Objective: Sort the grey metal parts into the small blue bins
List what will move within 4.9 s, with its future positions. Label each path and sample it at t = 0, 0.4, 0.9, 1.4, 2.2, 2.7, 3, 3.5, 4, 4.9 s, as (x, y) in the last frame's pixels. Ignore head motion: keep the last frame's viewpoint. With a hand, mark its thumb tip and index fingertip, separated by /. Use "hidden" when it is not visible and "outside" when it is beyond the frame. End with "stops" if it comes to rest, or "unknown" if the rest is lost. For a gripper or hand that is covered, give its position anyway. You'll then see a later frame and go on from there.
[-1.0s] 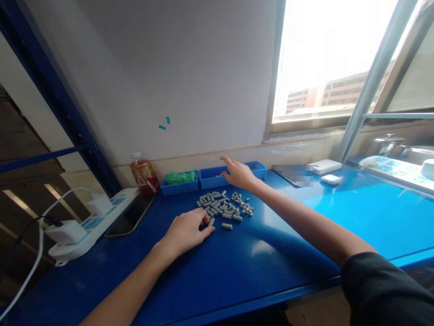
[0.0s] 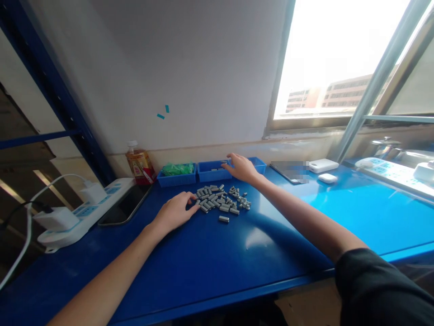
grey metal sleeve: (197, 202) (206, 197) (220, 163) hidden hidden hidden hidden hidden hidden hidden
grey metal sleeve: hidden hidden hidden hidden (199, 204) (203, 199) (212, 204) hidden hidden hidden
grey metal sleeve: hidden hidden hidden hidden hidden hidden hidden (203, 208) (211, 203) hidden
left hand: (199, 203)/(196, 201) (203, 198)/(207, 198) (203, 212)/(207, 209) (210, 206)/(209, 195) (200, 208)/(203, 208) (202, 203)/(200, 201) (208, 203)/(208, 200) (206, 209)/(206, 209) (208, 202)/(207, 198) (209, 202)/(209, 204)
right hand: (223, 164)/(226, 160) (216, 208)/(215, 198) (221, 170)/(223, 167) (213, 212)/(211, 208) (220, 200)/(219, 193) (213, 210)/(210, 199) (213, 203)/(213, 202) (222, 193)/(221, 186) (213, 206)/(213, 204) (212, 208)/(211, 200)

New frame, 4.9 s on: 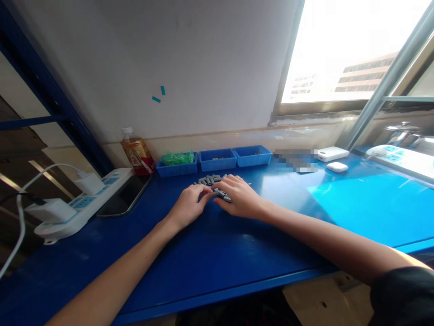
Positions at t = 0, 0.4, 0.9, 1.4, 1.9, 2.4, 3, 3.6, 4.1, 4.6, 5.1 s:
pile of grey metal parts: (214, 186) (214, 186) (214, 186) (214, 186) (214, 186) (214, 186) (214, 186) (214, 186) (233, 198) (230, 207) (238, 206)
grey metal sleeve: (211, 190) (218, 166) hidden hidden hidden hidden hidden hidden hidden hidden hidden
grey metal sleeve: hidden (204, 187) (213, 189) (225, 156) hidden hidden hidden hidden hidden hidden hidden
grey metal sleeve: hidden hidden hidden hidden hidden (210, 191) (209, 182) (211, 157) hidden hidden hidden
left hand: (212, 193)/(213, 194) (206, 190)/(209, 184) (211, 191)/(211, 190) (199, 188)/(200, 181) (204, 192)/(201, 194) (213, 194)/(213, 192) (207, 189)/(209, 183) (213, 184)/(209, 169) (234, 184)/(234, 176) (230, 193)/(235, 191) (230, 205)/(228, 191)
right hand: (215, 199)/(214, 191) (216, 167)/(219, 167) (218, 200)/(216, 192) (224, 161)/(227, 157) (228, 175)/(229, 177) (273, 198)/(268, 199) (213, 177)/(213, 168) (213, 162)/(212, 162) (242, 221)/(230, 177) (225, 220)/(214, 185) (243, 201)/(240, 201)

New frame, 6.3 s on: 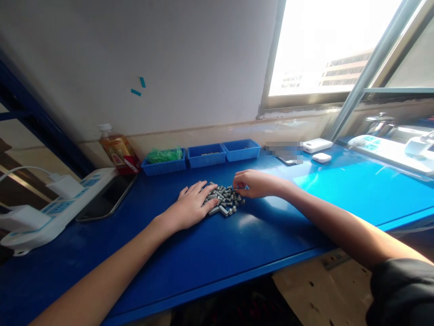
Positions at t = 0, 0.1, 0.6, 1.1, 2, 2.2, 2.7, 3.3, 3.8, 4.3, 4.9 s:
small grey metal bolt: hidden hidden hidden hidden hidden hidden hidden hidden (225, 187) (225, 174) (231, 137)
right hand: (240, 191)/(236, 191) (235, 180)/(232, 180) (234, 188)/(224, 188) (232, 180)/(227, 184) (219, 182)/(221, 181) (223, 187)/(221, 190) (228, 149)/(228, 144) (229, 146)/(226, 139) (230, 188)/(224, 190) (226, 174)/(224, 172) (230, 142)/(230, 141)

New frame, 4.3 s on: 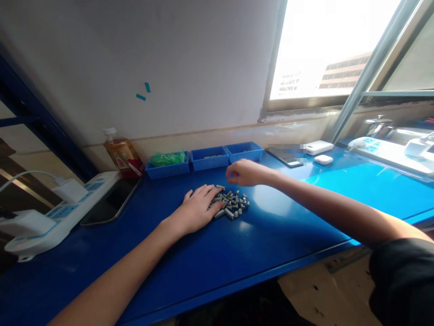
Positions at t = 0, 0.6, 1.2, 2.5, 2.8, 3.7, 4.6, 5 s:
small grey metal bolt: (229, 177) (235, 141) hidden hidden hidden hidden hidden hidden
left hand: (224, 203)/(223, 190) (223, 203)/(221, 197) (223, 205)/(223, 194) (223, 204)/(223, 200) (221, 204)/(223, 199) (225, 195)/(224, 195) (220, 202)/(222, 204) (212, 190)/(214, 192)
right hand: (231, 178)/(228, 176) (233, 146)/(234, 145) (226, 190)/(222, 190) (231, 160)/(232, 156) (229, 201)/(226, 201) (228, 186)/(226, 181) (232, 176)/(231, 171) (218, 205)/(218, 201)

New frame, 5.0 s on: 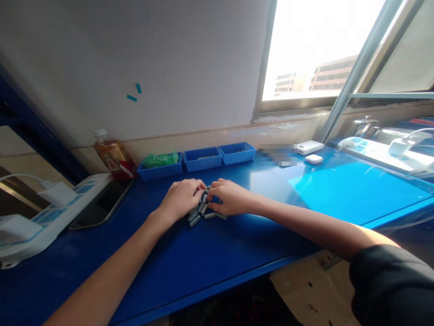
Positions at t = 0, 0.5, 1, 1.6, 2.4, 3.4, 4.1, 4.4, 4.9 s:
pile of grey metal parts: (206, 209) (206, 209) (206, 209) (206, 209) (206, 209) (206, 209) (206, 209) (224, 203) (223, 203)
small grey metal bolt: hidden hidden hidden hidden (216, 188) (217, 173) hidden hidden hidden
left hand: (203, 190)/(206, 192) (218, 199)/(219, 196) (214, 199)/(214, 199) (213, 196)/(214, 198) (217, 193)/(215, 196) (213, 194)/(212, 183) (218, 220)/(215, 192) (221, 211)/(219, 192) (220, 210)/(219, 192)
right hand: (209, 205)/(210, 201) (227, 149)/(227, 145) (223, 185)/(221, 178) (224, 197)/(223, 202) (223, 190)/(217, 193) (219, 173)/(219, 174) (233, 192)/(228, 194) (224, 150)/(224, 146) (242, 200)/(240, 204)

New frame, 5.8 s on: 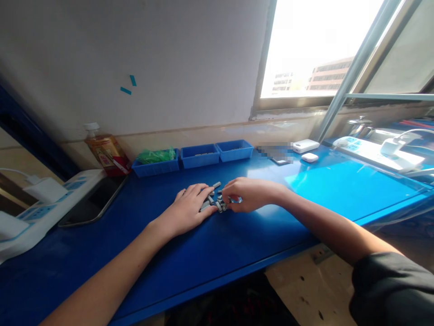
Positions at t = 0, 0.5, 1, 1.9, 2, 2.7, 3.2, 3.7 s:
small grey metal bolt: (243, 204) (239, 202) (244, 146) hidden hidden hidden hidden hidden
left hand: (217, 207)/(217, 189) (216, 208)/(217, 189) (216, 207)/(216, 190) (215, 209)/(216, 191) (215, 209)/(215, 191) (216, 208)/(218, 192) (224, 203)/(224, 202) (217, 190)/(217, 193)
right hand: (231, 202)/(229, 205) (243, 204)/(240, 199) (242, 150)/(241, 146) unknown

